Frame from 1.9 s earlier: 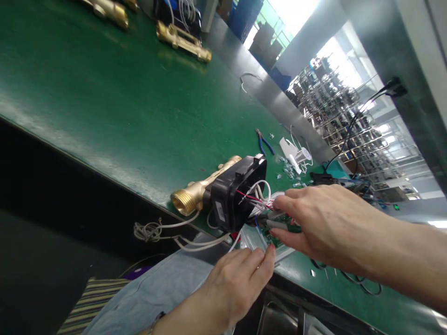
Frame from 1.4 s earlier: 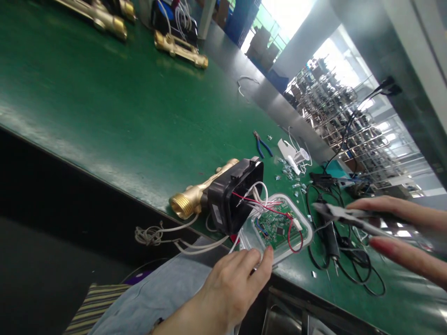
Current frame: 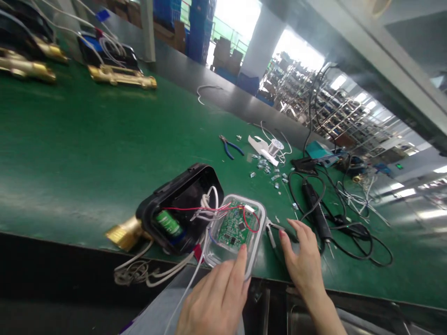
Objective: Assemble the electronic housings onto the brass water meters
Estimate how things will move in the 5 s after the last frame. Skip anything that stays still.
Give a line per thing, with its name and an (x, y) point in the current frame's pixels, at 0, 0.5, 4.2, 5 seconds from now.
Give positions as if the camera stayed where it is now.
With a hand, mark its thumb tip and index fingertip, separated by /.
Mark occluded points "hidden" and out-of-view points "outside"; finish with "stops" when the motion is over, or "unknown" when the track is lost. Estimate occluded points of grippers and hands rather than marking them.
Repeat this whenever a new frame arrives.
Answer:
black tweezers: hidden (297, 218) (307, 232) (289, 263)
clear housing lid with green circuit board: (235, 234) (241, 230) (235, 246) (236, 246)
left hand: (244, 277)/(247, 250) (240, 277)/(252, 251) (237, 304)/(255, 273) (242, 306)/(257, 273)
right hand: (284, 233)/(288, 220) (291, 214)/(288, 208) (307, 234)/(302, 226) (267, 266)/(258, 262)

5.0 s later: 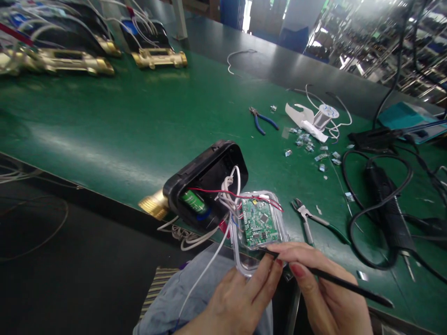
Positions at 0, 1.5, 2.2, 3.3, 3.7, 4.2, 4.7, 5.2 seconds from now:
black tweezers: (327, 276) (265, 293) (313, 257) (307, 255) (308, 249) (307, 251) (290, 255) (352, 225)
right hand: (293, 269)/(280, 261) (259, 274)/(245, 265) (288, 255)/(271, 249) (274, 252)/(264, 247) (280, 248)/(267, 243) (275, 248)/(265, 243) (260, 249)/(250, 245) (333, 227)/(317, 222)

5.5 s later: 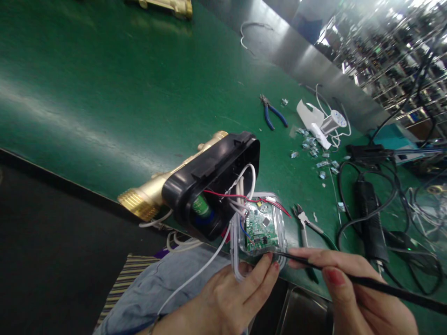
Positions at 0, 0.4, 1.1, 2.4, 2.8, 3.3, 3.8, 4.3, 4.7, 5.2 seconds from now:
green-handled cutting pliers: (307, 229) (307, 229) (307, 229) (307, 229) (307, 229) (307, 229) (307, 229) (308, 235) (343, 259) (278, 262)
black tweezers: (358, 280) (356, 279) (339, 279) (315, 310) (376, 271) (369, 219) (351, 214) (333, 208) stops
left hand: (255, 298)/(278, 273) (254, 299)/(279, 273) (256, 299)/(279, 272) (262, 300)/(278, 278) (255, 296)/(278, 271) (247, 283)/(276, 268) (255, 293)/(277, 270) (253, 294)/(279, 270) (247, 294)/(273, 276) (241, 297)/(267, 280)
right hand: (323, 265)/(309, 259) (315, 265)/(301, 255) (302, 271)/(287, 262) (279, 283)/(261, 277) (344, 259)/(323, 247) (380, 230)/(358, 212) (367, 230)/(355, 209) (311, 257)/(318, 227) (359, 289)/(348, 246) (330, 285)/(281, 249)

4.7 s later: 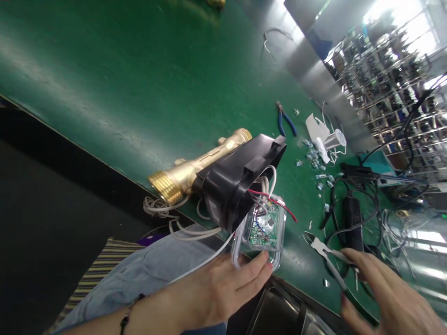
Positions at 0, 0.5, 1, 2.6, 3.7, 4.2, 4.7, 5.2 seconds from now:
green-handled cutting pliers: (335, 263) (290, 259) (266, 251) hidden (263, 251) (262, 249) (267, 252) (263, 250)
right hand: (343, 291)/(339, 253) (333, 283)/(292, 247) (334, 286)/(285, 253) unknown

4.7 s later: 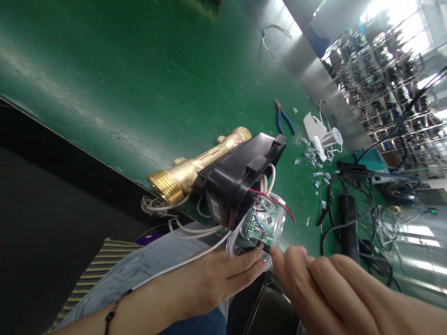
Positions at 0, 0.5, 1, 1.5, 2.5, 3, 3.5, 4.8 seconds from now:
green-handled cutting pliers: (267, 248) (263, 245) (267, 245) (280, 250) (294, 187) stops
clear housing lid with green circuit board: (259, 232) (258, 231) (257, 231) (257, 229) (277, 276) hidden hidden hidden
right hand: (299, 263)/(283, 252) (310, 298)/(274, 275) (308, 290)/(282, 269) (366, 315)/(301, 275) (338, 242)/(292, 203) unknown

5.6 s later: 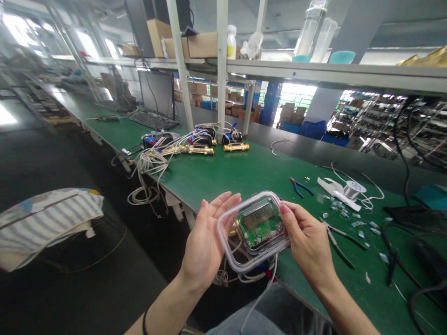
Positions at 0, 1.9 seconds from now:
clear housing lid with green circuit board: (255, 231) (304, 291)
left hand: (208, 200)/(229, 194) (263, 273)/(265, 250)
right hand: (282, 210)/(274, 204) (331, 253)/(298, 242)

